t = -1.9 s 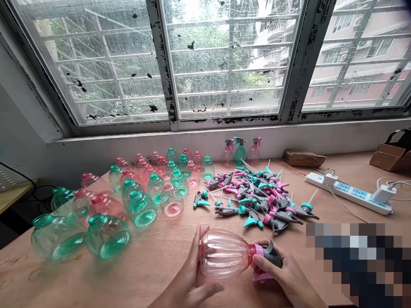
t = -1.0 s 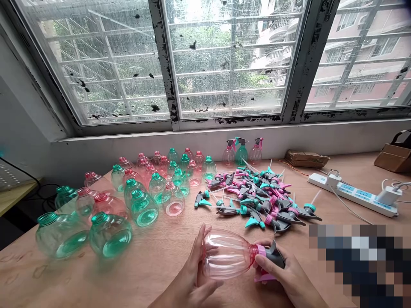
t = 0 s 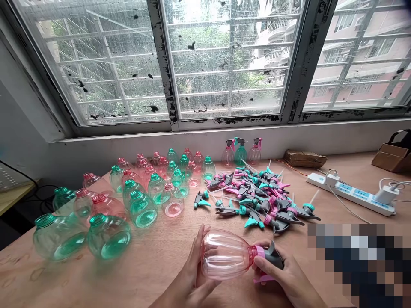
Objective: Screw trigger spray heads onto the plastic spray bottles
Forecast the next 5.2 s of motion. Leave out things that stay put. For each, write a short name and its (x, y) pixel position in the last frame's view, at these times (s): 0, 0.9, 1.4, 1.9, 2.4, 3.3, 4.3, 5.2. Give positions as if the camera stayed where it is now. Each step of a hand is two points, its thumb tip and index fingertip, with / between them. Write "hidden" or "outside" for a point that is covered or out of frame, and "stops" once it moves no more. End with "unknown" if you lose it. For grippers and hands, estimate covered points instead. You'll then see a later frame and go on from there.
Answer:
left hand: (217, 278)/(202, 227) (217, 279)/(203, 228) (218, 281)/(203, 228) (219, 283)/(202, 228) (219, 288)/(202, 229) (221, 288)/(202, 227) (218, 277)/(203, 227) (215, 281)/(202, 229)

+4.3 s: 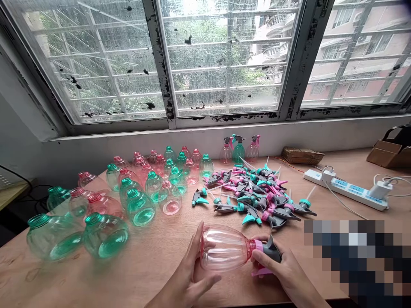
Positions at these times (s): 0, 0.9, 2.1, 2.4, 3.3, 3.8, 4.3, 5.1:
pink and grey trigger spray head: (267, 252) (266, 252) (266, 252) (266, 252) (266, 252) (267, 252) (267, 254) (272, 260)
right hand: (253, 249)/(251, 242) (251, 251)/(250, 244) (252, 251)/(250, 244) (252, 251)/(251, 243) (253, 250)/(251, 243) (252, 251)/(251, 245) (253, 253)/(251, 246) (256, 257)/(253, 261)

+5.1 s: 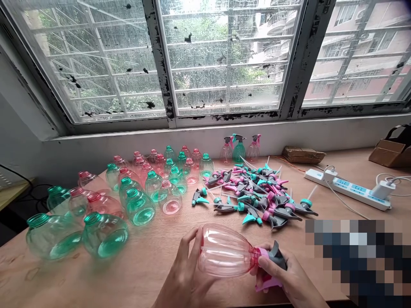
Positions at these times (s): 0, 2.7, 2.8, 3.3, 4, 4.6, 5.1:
pink transparent plastic bottle: (225, 252) (217, 275) (216, 275) (221, 157) (213, 151) (211, 154) (208, 153)
pink and grey trigger spray head: (272, 260) hidden (269, 277) (249, 145) (217, 140) (214, 142) (209, 142)
left hand: (213, 272)/(201, 230) outside/(201, 256) outside/(200, 256) (220, 285)/(210, 233) (224, 288)/(217, 237) (217, 265)/(223, 243) (222, 273)/(224, 245)

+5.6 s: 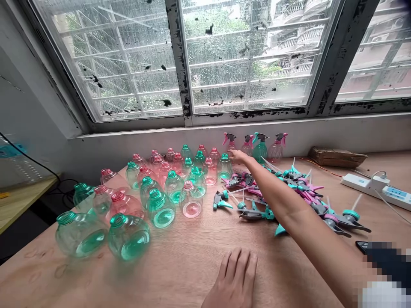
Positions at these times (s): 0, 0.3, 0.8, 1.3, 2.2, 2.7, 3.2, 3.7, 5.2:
pink transparent plastic bottle: (191, 201) (191, 201) (191, 201) (211, 217) (252, 253) (240, 241) (244, 245) (254, 254) (264, 269)
pink and grey trigger spray head: hidden hidden hidden hidden (303, 258) (340, 245) (353, 255) (337, 273) (327, 290)
left hand: (259, 292)/(257, 255) (258, 291)/(258, 255) (229, 257)/(222, 222) (206, 204)/(199, 185) (259, 290)/(246, 236) (241, 259)/(223, 227) (232, 254)/(222, 225) (241, 268)/(230, 229) outside/(229, 230)
right hand: (228, 160)/(228, 157) (230, 162)/(229, 158) (272, 187)/(262, 178) unknown

